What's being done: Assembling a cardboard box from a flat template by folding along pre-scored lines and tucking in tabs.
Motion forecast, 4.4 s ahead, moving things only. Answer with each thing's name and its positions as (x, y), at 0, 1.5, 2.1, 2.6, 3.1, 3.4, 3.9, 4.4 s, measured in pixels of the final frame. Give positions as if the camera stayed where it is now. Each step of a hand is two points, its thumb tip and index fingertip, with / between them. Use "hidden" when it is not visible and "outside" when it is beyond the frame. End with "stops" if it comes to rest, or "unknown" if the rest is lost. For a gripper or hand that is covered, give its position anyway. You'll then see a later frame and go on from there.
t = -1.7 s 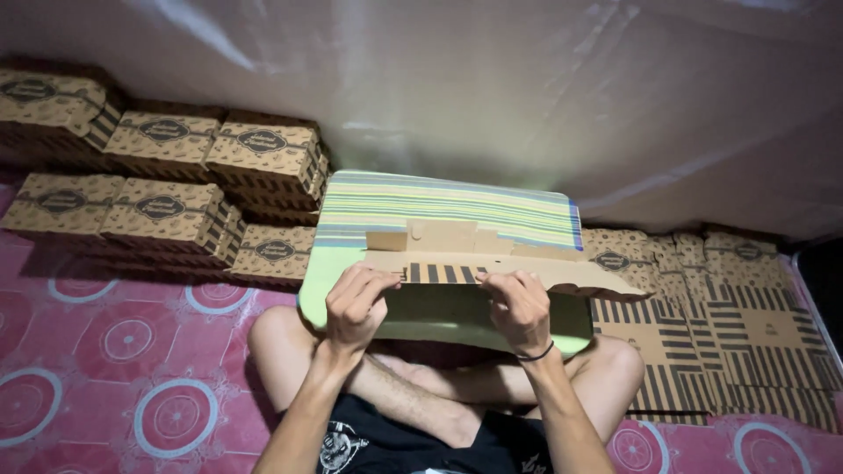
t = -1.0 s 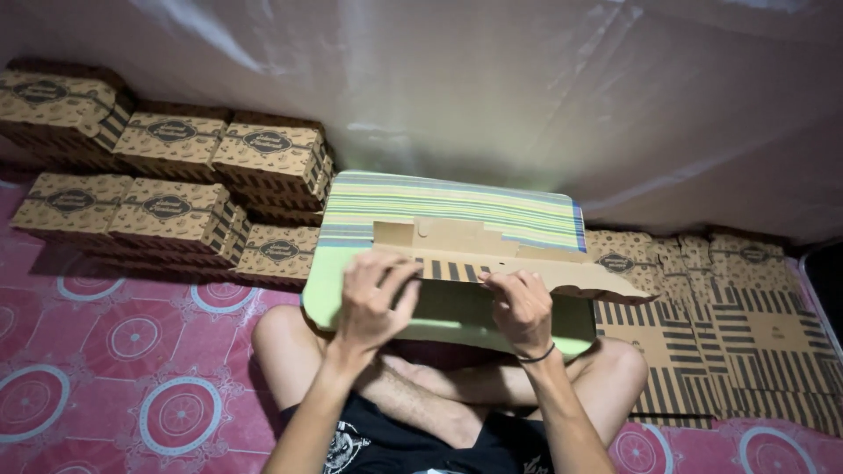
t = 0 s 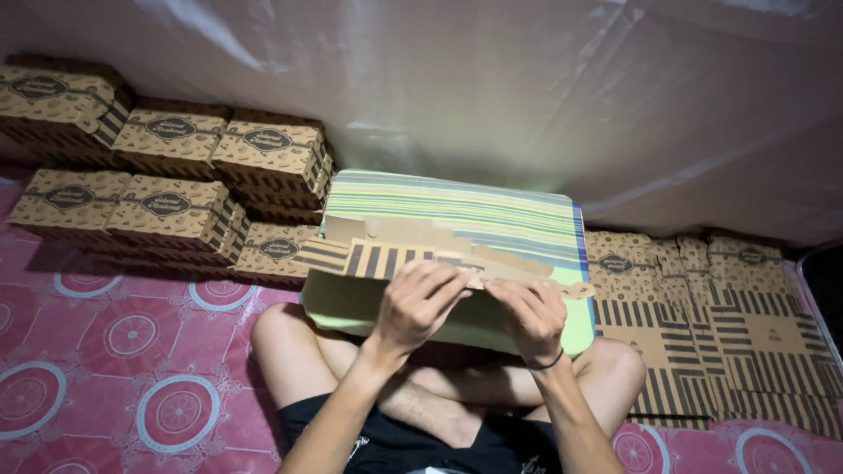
brown printed cardboard box template: (445, 257) (428, 254) (431, 255) (429, 260) (452, 261) (484, 264) (480, 258) (468, 271)
left hand: (469, 284)/(468, 277) (462, 274)/(467, 280) (464, 274)/(468, 280) (494, 283)/(499, 290) (474, 287)/(493, 276) (400, 290)/(384, 257) (378, 290)/(380, 269) (407, 352)/(406, 332)
right hand: (500, 286)/(486, 287) (563, 282)/(543, 284) (567, 290)/(559, 288) (533, 290)/(511, 285) (551, 278)/(532, 278) (570, 280)/(577, 264) (533, 254)/(592, 233) (516, 259)/(534, 223)

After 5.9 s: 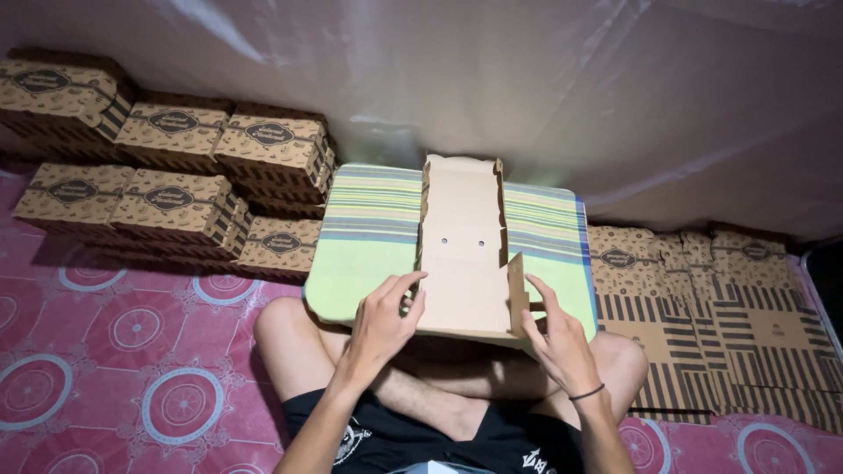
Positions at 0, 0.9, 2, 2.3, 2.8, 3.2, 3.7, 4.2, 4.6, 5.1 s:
left hand: (420, 297)/(423, 275) (514, 311)/(510, 298) (523, 308)/(514, 298) (520, 311)/(516, 301) (515, 312)/(517, 299) (518, 314)/(515, 299) (515, 314)/(515, 299) (518, 315)/(518, 297) (484, 291)/(491, 273) (428, 307)/(409, 267)
right hand: (525, 316)/(531, 275) (522, 304)/(525, 288) (536, 315)/(549, 293) (523, 313)/(541, 292) (523, 314)/(539, 292) (526, 313)/(543, 292) (532, 313)/(545, 294) (526, 312)/(532, 301) (524, 314)/(539, 281) (525, 306)/(534, 267)

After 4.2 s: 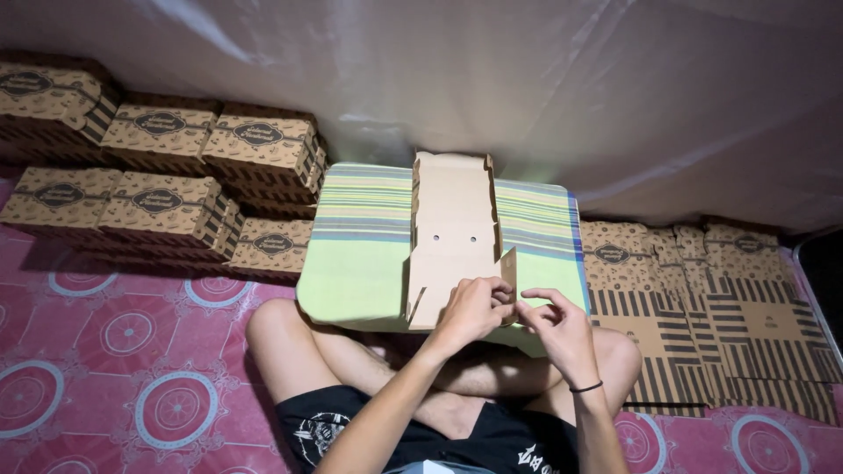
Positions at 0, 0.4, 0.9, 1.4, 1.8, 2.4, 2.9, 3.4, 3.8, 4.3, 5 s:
left hand: (510, 312)/(510, 294) (476, 289)/(483, 270) (420, 306)/(400, 266) (413, 287)/(405, 277) (390, 289)/(387, 271) (421, 305)/(402, 285) (421, 303)/(404, 284) (417, 300)/(404, 285) (413, 304)/(402, 286) stops
right hand: (519, 308)/(524, 297) (516, 311)/(531, 277) (518, 302)/(525, 263) (448, 301)/(451, 294) (423, 300)/(419, 296) (423, 303)/(419, 298) (425, 303)/(421, 297) (423, 305)/(422, 298) (426, 308)/(421, 298) (425, 311)/(420, 299) (438, 309)/(435, 287)

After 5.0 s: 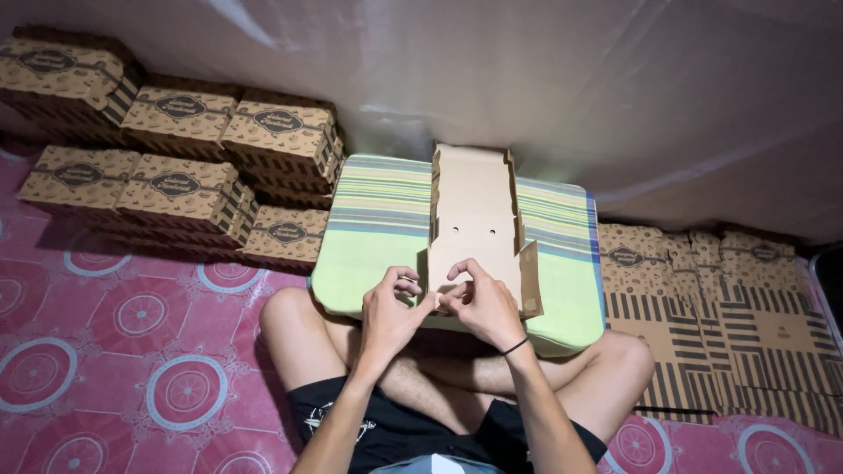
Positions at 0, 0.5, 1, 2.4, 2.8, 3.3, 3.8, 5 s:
brown printed cardboard box template: (474, 234) (475, 233) (472, 236) (473, 236) (474, 237) (478, 243) (475, 250) (472, 253)
left hand: (433, 298)/(416, 283) (432, 295)/(430, 275) (427, 300)/(418, 279) (437, 243)/(433, 222) (425, 243)/(422, 231) (442, 242)/(426, 213) (442, 229)/(440, 204) (454, 247)/(457, 242)
right hand: (452, 302)/(450, 281) (456, 298)/(452, 283) (521, 304)/(535, 287) (514, 256)/(520, 229) (527, 260)/(530, 247) (516, 259)/(514, 225) (514, 253)/(514, 240) (509, 258)/(496, 243)

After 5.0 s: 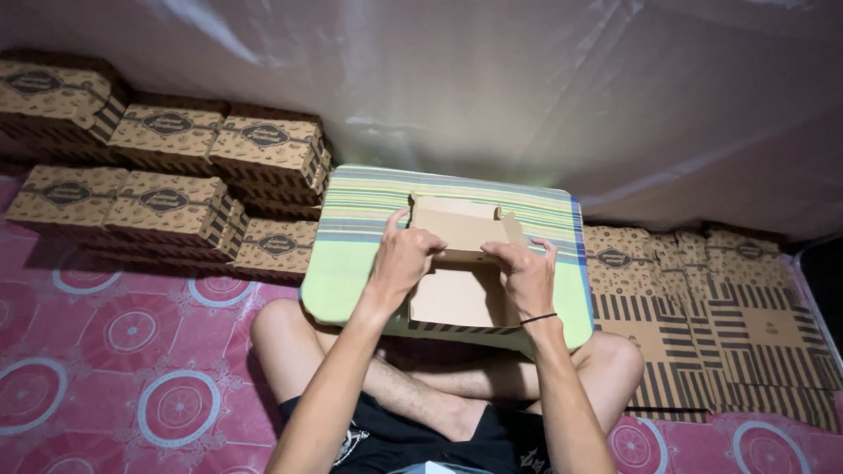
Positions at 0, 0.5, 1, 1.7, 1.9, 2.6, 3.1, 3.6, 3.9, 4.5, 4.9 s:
left hand: (442, 254)/(445, 249) (451, 254)/(452, 253) (447, 248)/(450, 250) (517, 254)/(508, 271) (507, 261)/(508, 265) (504, 262)/(509, 264) (504, 267)/(507, 266) stops
right hand: (496, 263)/(482, 248) (474, 266)/(467, 255) (482, 259)/(477, 246) (508, 278)/(517, 253) (516, 278)/(524, 251) (509, 268)/(524, 248) (510, 272)/(518, 253) (511, 265)/(517, 250) (507, 266)/(515, 251) (510, 265)/(518, 251) (519, 261)/(521, 253)

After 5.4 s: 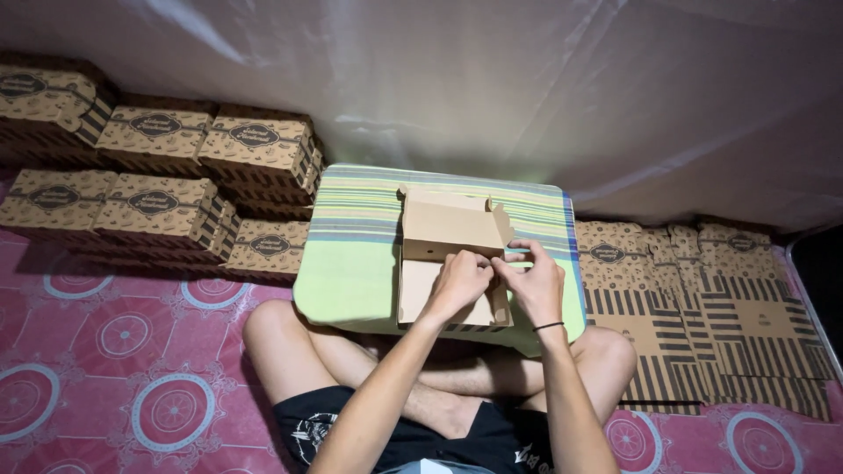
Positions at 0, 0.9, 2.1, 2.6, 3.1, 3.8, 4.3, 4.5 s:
left hand: (491, 269)/(491, 270) (396, 265)/(388, 247) (402, 258)/(394, 244) (412, 263)/(399, 249) (405, 256)/(386, 244) (405, 252)/(400, 247) (406, 261)/(400, 250) (409, 262)/(406, 248)
right hand: (495, 264)/(511, 246) (495, 261)/(514, 227) (413, 247)/(409, 256) (413, 256)/(412, 254) (407, 265)/(409, 253) (405, 265)/(409, 255) (420, 262)/(416, 262) (419, 262)/(413, 262)

